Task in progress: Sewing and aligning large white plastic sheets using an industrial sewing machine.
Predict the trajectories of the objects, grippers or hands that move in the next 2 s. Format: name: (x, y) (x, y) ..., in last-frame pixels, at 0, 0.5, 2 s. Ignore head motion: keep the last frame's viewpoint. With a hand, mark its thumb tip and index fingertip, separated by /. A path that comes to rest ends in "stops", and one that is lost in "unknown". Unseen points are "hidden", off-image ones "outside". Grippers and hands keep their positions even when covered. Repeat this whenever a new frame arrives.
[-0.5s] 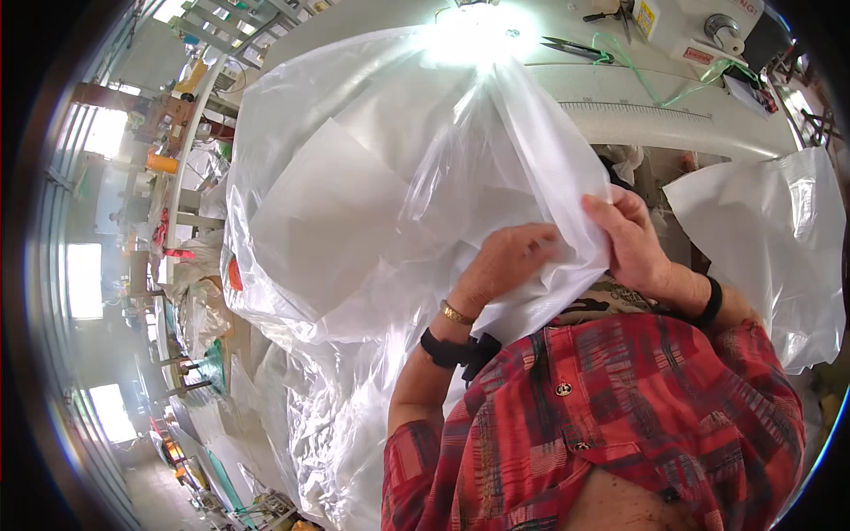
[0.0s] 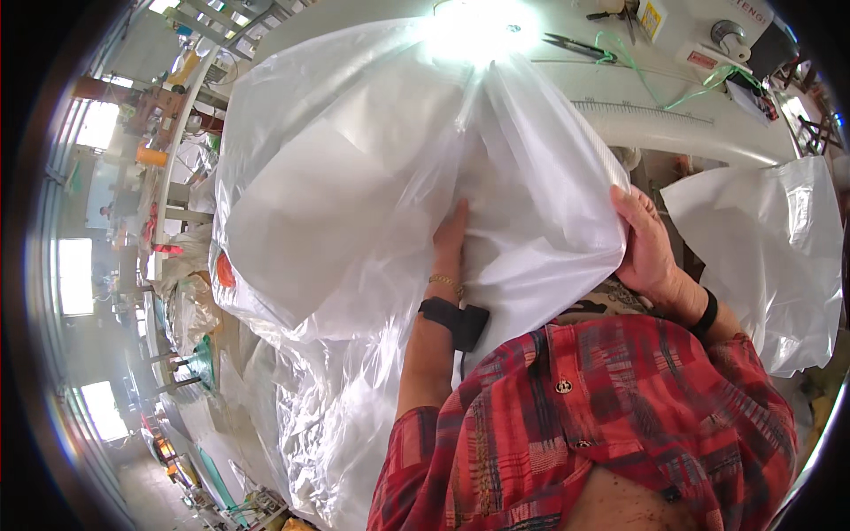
large white plastic sheet: (398, 192) (388, 175) (371, 177)
left hand: (463, 202)/(448, 205) (377, 224)/(379, 213) (490, 287)/(504, 250)
right hand: (610, 184)/(589, 187) (567, 191)/(549, 204) (497, 166)/(488, 178)

